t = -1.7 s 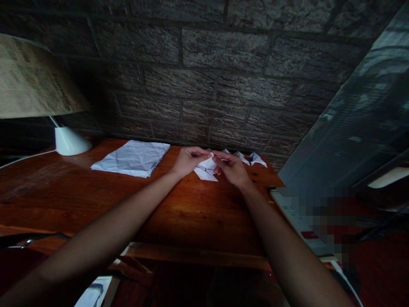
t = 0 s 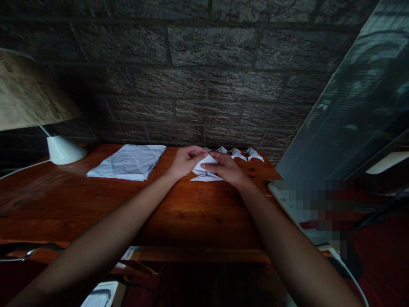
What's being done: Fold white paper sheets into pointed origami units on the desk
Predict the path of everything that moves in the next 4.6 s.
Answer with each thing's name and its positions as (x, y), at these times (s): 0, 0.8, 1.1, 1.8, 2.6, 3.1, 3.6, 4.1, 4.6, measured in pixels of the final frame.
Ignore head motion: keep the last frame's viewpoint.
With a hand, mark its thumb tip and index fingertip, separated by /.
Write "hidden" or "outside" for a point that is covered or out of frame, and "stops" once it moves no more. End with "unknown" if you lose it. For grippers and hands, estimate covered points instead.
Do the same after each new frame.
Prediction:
right hand: (202, 166)/(200, 158) (205, 161)/(205, 154) (208, 157)/(210, 155) (207, 155)/(208, 157) (206, 160)/(208, 158) (207, 160)/(206, 161) (207, 158)/(207, 159) (210, 154)/(210, 151) (209, 154)/(210, 151)

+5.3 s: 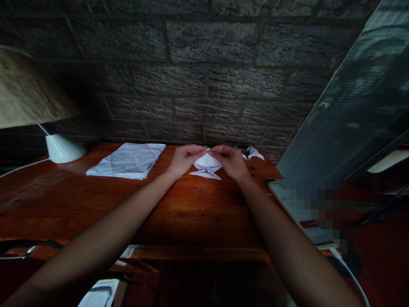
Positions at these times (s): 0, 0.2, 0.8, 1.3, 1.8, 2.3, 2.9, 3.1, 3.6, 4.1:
white folded origami paper: (207, 164) (208, 164) (210, 164) (210, 167) (211, 168) (210, 167) (209, 169) (210, 168) (200, 153) (203, 153)
left hand: (209, 152)/(207, 149) (209, 153)/(209, 151) (210, 153)/(210, 151) (211, 154)/(208, 152) (214, 166)/(211, 166) (212, 167)/(213, 158) (212, 168)/(212, 161) (212, 167)/(212, 163) (203, 151)/(202, 147) (206, 155)/(206, 147)
right hand: (209, 151)/(210, 151) (209, 152)/(209, 153) (210, 152)/(211, 145) (209, 155)/(208, 152) (208, 153)/(207, 153) (211, 152)/(209, 153) (210, 154)/(210, 156) (210, 152)/(209, 155) (206, 155)/(206, 144) (207, 156)/(212, 145)

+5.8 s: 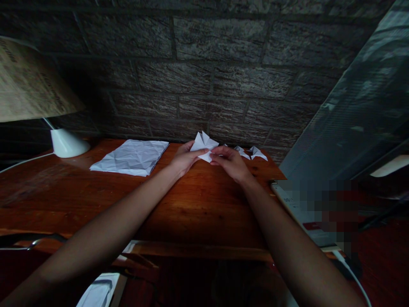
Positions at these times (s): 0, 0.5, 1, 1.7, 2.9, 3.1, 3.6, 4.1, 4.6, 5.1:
white folded origami paper: (204, 147) (204, 148) (202, 145) (203, 145) (206, 151) (207, 154) stops
left hand: (210, 151)/(207, 143) (210, 152)/(207, 146) (208, 149)/(205, 145) (209, 148)/(205, 146) (207, 143)/(203, 135) (210, 151)/(208, 139) (210, 153)/(213, 144) stops
right hand: (209, 155)/(212, 152) (209, 154)/(216, 149) (208, 152)/(211, 158) (206, 156)/(210, 162) (216, 145)/(217, 151) (217, 146)/(218, 150) (213, 151)/(213, 146) stops

